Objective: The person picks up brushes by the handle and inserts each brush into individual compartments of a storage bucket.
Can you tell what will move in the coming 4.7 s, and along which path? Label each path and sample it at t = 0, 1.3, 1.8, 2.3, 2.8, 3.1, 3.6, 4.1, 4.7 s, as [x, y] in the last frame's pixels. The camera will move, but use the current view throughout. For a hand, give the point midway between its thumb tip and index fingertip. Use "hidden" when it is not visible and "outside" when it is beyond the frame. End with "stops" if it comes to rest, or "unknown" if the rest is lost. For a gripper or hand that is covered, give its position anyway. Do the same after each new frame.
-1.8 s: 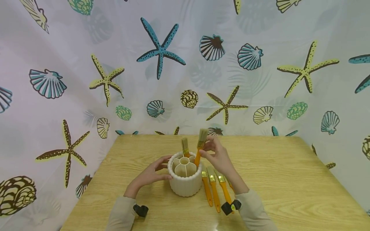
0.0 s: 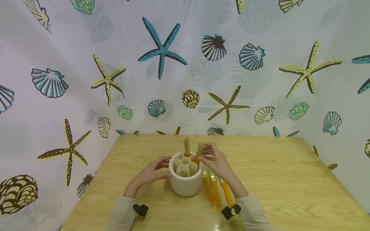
right hand: [201, 149] [218, 153] [220, 154] [222, 159] [225, 164] [228, 168] [232, 173] [233, 176] [232, 179]

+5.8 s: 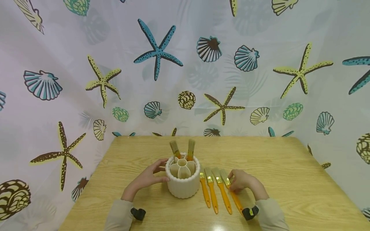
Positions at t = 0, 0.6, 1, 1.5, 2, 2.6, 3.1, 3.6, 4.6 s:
orange-handled paintbrush: [231, 189] [231, 189] [230, 189] [230, 189] [231, 188] [232, 185] [231, 182] [226, 176] [218, 168]
right hand: [228, 181] [229, 181] [229, 181] [228, 181] [228, 182] [228, 177] [228, 173] [223, 168] [215, 158]

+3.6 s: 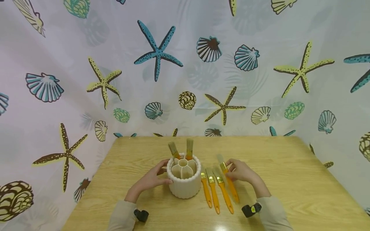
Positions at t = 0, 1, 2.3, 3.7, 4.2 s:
orange-handled paintbrush: [228, 176] [219, 168] [210, 154] [211, 146] [207, 147]
right hand: [224, 168] [216, 158] [210, 147] [211, 142] [207, 144]

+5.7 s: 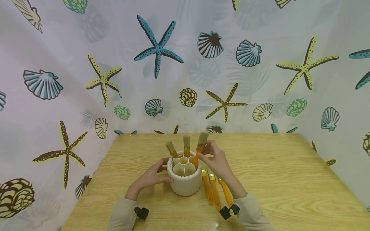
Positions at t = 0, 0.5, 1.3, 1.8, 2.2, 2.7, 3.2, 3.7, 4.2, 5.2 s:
right hand: [200, 148] [199, 149] [198, 149] [201, 147] [203, 146] [206, 147] [208, 150] [212, 154] [217, 157] [222, 167]

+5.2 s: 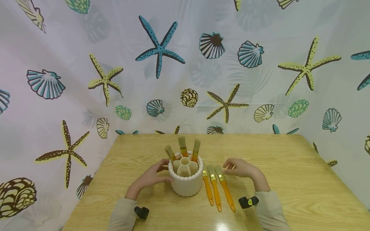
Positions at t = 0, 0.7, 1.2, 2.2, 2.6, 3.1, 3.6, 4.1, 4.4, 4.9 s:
orange-handled paintbrush: [224, 185] [224, 185] [224, 184] [224, 184] [224, 183] [224, 183] [224, 183] [224, 181] [224, 179] [224, 177]
right hand: [222, 168] [224, 173] [223, 176] [222, 176] [222, 175] [221, 177] [220, 176] [221, 173] [221, 170] [221, 168]

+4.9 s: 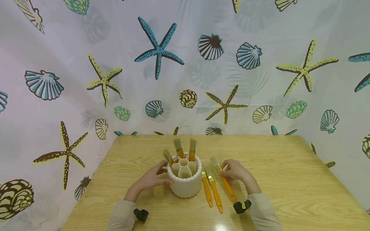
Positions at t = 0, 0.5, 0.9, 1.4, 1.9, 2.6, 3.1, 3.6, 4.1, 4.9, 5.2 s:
orange-handled paintbrush: [223, 178] [223, 175] [222, 173] [221, 170] [219, 166] [217, 160] [215, 157] [215, 154] [216, 151] [217, 147] [218, 146]
right hand: [219, 169] [219, 167] [218, 165] [218, 161] [217, 158] [215, 153] [215, 151] [214, 149] [216, 146] [217, 143] [218, 142]

